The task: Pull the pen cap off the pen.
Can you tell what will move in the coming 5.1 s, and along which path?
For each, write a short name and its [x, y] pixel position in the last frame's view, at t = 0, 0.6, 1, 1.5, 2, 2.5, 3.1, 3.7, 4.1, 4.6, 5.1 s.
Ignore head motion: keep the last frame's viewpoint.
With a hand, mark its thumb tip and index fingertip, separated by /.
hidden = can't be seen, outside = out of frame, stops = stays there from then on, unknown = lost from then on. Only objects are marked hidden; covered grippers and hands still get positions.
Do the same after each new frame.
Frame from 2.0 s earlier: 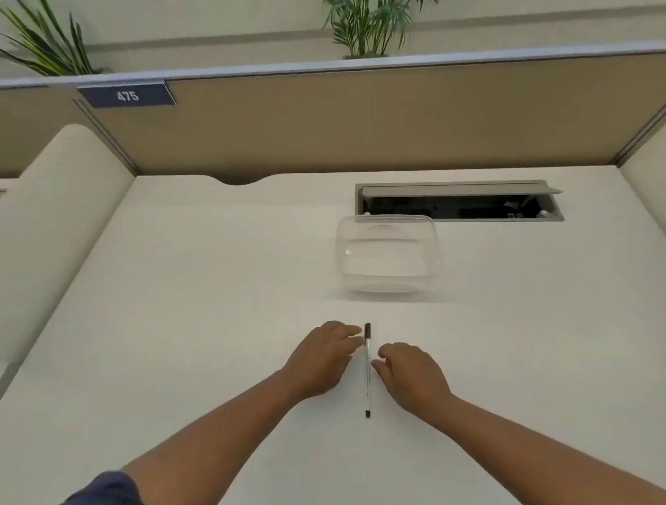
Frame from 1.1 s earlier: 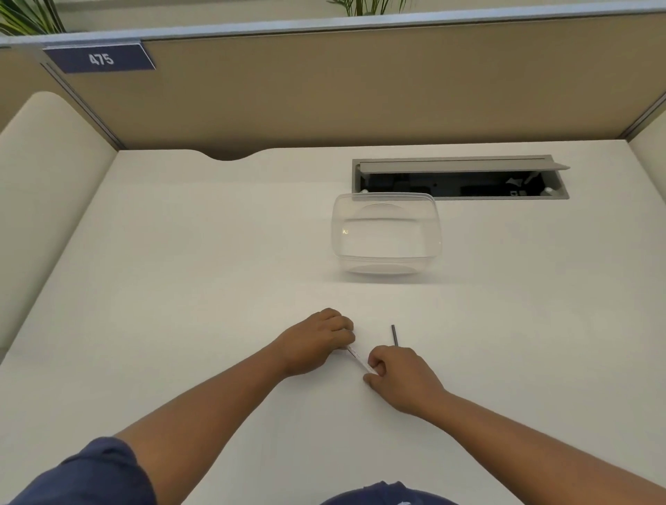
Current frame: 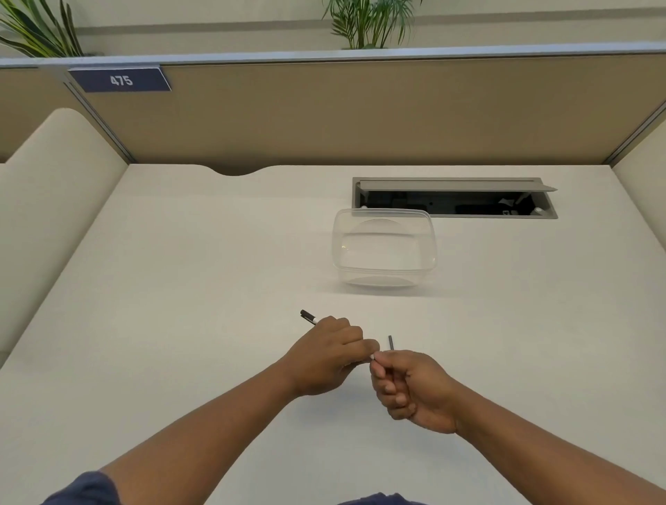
white pen barrel with black end: [341, 337] [348, 339] [348, 334] [350, 339] [399, 368] [392, 356] [399, 354] [395, 357] [394, 355] [353, 359] [356, 362]
left hand: [366, 350]/[371, 352] [369, 354]/[371, 358] [376, 345]/[382, 347] [382, 350]/[377, 360] [394, 366]/[389, 387] [389, 355]/[382, 372] [393, 353]/[389, 375] [393, 358]/[393, 380] [393, 354]/[390, 371] [399, 365]/[383, 379] [402, 368]/[386, 381]
right hand: [374, 358]/[382, 378] [385, 356]/[406, 380] [393, 350]/[405, 373] [397, 353]/[411, 377] [407, 374]/[414, 381] [398, 357]/[400, 378] [404, 351]/[397, 377] [403, 352]/[411, 368] [424, 338]/[446, 356] [407, 353]/[409, 391] [414, 358]/[420, 386]

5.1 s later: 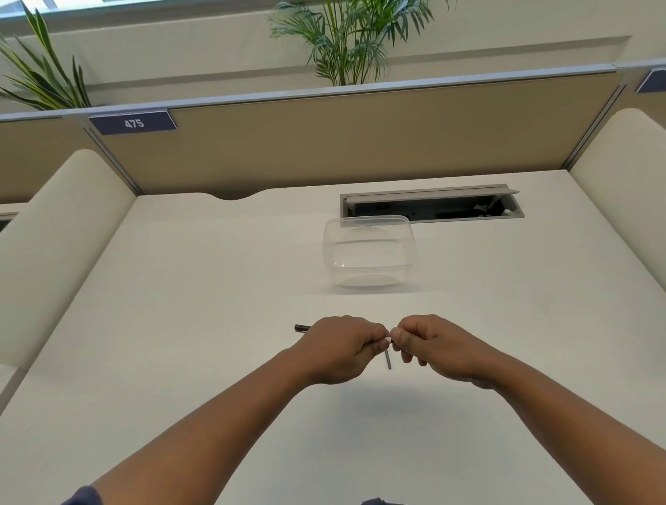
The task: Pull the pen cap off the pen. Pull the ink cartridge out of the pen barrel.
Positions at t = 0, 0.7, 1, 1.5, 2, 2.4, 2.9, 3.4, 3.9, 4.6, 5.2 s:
white pen barrel with black end: [344, 334] [343, 340] [345, 338] [384, 352] [344, 338] [390, 357] [344, 351] [342, 351] [339, 348] [343, 339] [347, 337]
short black pen cap: hidden [394, 344] hidden hidden hidden hidden hidden [394, 360] [390, 352] [421, 333] [419, 335]
left hand: [385, 338]/[373, 352] [384, 341]/[368, 354] [385, 343]/[374, 356] [383, 352]/[384, 371] [385, 343]/[376, 356] [390, 356]/[390, 371] [388, 356]/[390, 370] [385, 355]/[383, 364] [380, 350]/[369, 364] [364, 339]/[380, 334] [361, 335]/[379, 321]
right hand: [395, 328]/[401, 352] [395, 329]/[402, 353] [389, 336]/[392, 370] [390, 353]/[394, 370] [391, 338]/[398, 371] [396, 359]/[400, 371] [397, 352]/[405, 385] [396, 349]/[395, 381] [397, 352]/[396, 362] [423, 338]/[425, 338] [415, 338]/[422, 333]

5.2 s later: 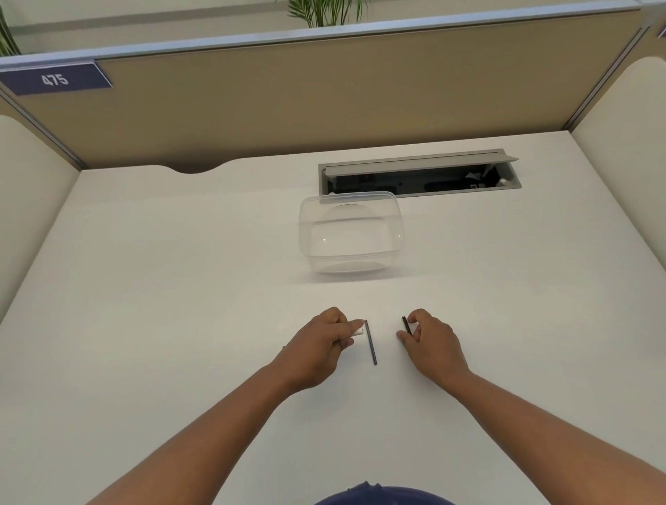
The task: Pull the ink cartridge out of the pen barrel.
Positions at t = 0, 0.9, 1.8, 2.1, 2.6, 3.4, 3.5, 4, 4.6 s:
white pen barrel with black end: [328, 338] [355, 328] [361, 329] [352, 333] [353, 325] [313, 308] [310, 309] [311, 322] [308, 340]
thin dark ink cartridge: hidden hidden hidden hidden [344, 348] [348, 340] [349, 339] [355, 340] [362, 349]
left hand: [344, 335]/[363, 318] [347, 329]/[358, 319] [330, 363]/[322, 320] [325, 388]/[319, 324] [336, 361]/[326, 323] [342, 334]/[339, 327] [343, 333]/[340, 327] [350, 342]/[335, 354] [319, 342]/[340, 332]
right hand: [402, 330]/[410, 324] [380, 333]/[376, 346] [355, 331]/[356, 331] [349, 332]/[353, 337] [348, 325]/[352, 328] [349, 340]/[351, 335] [346, 346]/[350, 340] [353, 344]/[358, 354] [366, 356]/[369, 354]

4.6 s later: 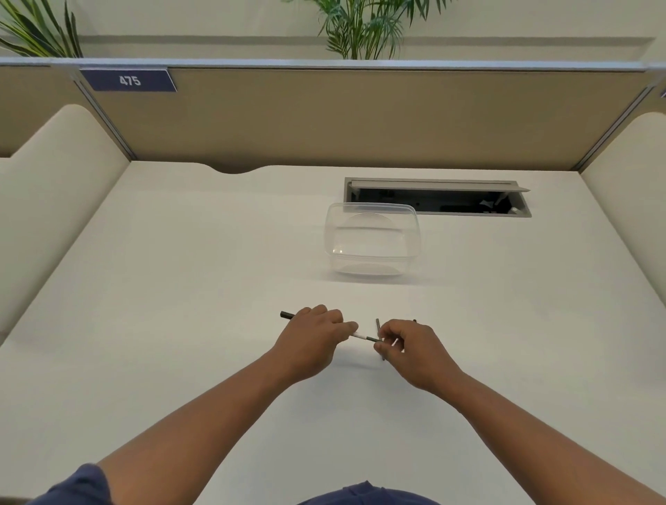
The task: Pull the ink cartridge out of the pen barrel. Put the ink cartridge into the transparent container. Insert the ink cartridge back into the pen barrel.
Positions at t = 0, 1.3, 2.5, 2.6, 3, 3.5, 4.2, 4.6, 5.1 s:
white pen barrel with black end: [325, 326] [322, 321] [322, 310] [322, 310] [318, 315] [316, 332] [315, 334] [340, 319] [332, 324]
thin dark ink cartridge: [374, 339] [385, 255] [367, 254] stops
left hand: [335, 328]/[355, 322] [341, 320]/[351, 317] [335, 311]/[347, 310] [335, 310]/[347, 308] [334, 316]/[344, 314] [331, 334]/[342, 332] [334, 331]/[345, 327] [333, 323]/[345, 322] [338, 325]/[354, 318]
right hand: [377, 345]/[380, 343] [387, 258]/[383, 255] [369, 248]/[368, 246] [366, 240]/[366, 238] [387, 286]/[388, 286] [377, 350]/[391, 355] [383, 349]/[388, 353] [388, 342]/[386, 342] [395, 344]/[390, 344]

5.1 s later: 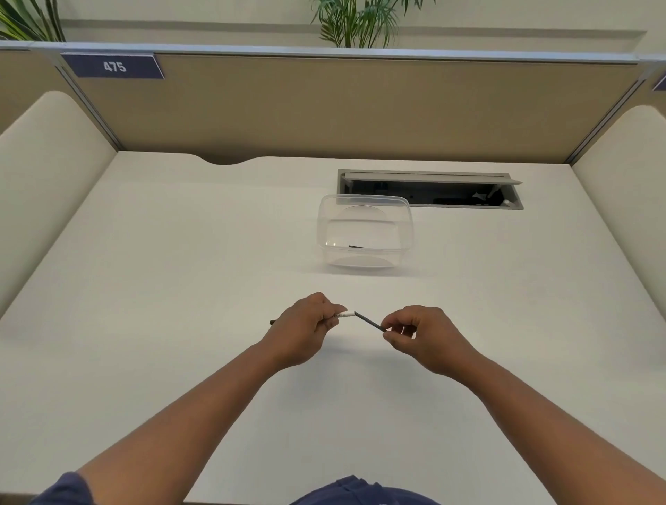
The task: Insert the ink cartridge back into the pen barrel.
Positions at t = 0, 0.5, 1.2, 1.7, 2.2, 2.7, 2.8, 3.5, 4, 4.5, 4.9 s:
white pen barrel with black end: [325, 317] [345, 319] [351, 316] [346, 310] [340, 309] [346, 309] [348, 309] [332, 321] [330, 327] [329, 329] [365, 332]
short black pen cap: hidden hidden hidden [408, 322] [397, 321] [370, 304] [368, 304] [374, 315] [379, 321] [377, 331] hidden
left hand: [332, 317]/[347, 310] [345, 324]/[360, 317] [349, 323]/[362, 316] [341, 318]/[351, 312] [337, 317]/[348, 311] [341, 317]/[351, 311] [342, 316]/[353, 313] [344, 320]/[361, 311] [353, 323]/[365, 318] [359, 327]/[352, 338] [357, 331]/[359, 351]
right hand: [388, 335]/[383, 335] [384, 315]/[384, 306] [379, 329]/[369, 312] [405, 333]/[416, 332] [403, 328]/[406, 336] [383, 312]/[382, 312] [383, 311]/[380, 311] [384, 314]/[380, 317] [383, 325]/[377, 319] [379, 324]/[384, 348] [378, 334]/[381, 333]

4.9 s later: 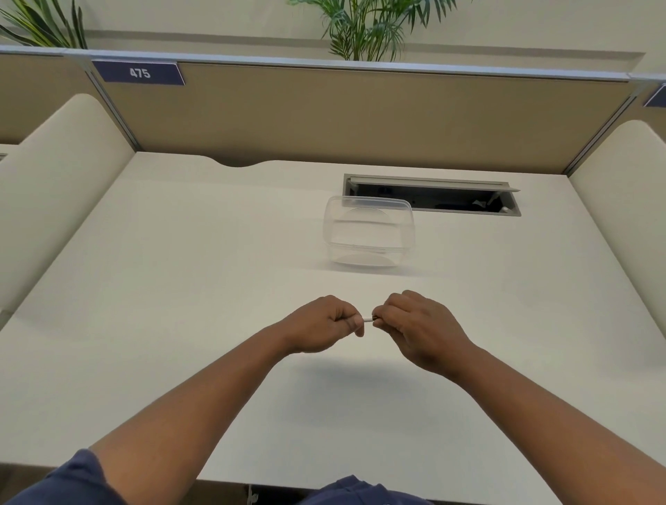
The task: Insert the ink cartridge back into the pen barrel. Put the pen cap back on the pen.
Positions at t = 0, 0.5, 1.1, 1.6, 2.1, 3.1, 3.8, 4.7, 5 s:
white pen barrel with black end: [366, 320] [370, 327] [373, 326] [371, 330] [373, 333] [374, 321] [374, 316] [366, 312] [366, 316]
left hand: [359, 318]/[361, 338] [365, 326]/[362, 348] [367, 322]/[363, 343] [369, 326]/[363, 347] [374, 332]/[363, 346] [363, 318]/[364, 332] [358, 313]/[357, 322] [334, 307]/[340, 310] [332, 312]/[338, 315]
right hand: [379, 321]/[381, 322] [382, 320]/[388, 326] [381, 323]/[392, 330] [379, 327]/[390, 341] [382, 331]/[376, 340] [392, 315]/[395, 329] [386, 313]/[395, 336] [398, 319]/[393, 319] [399, 322]/[394, 325]

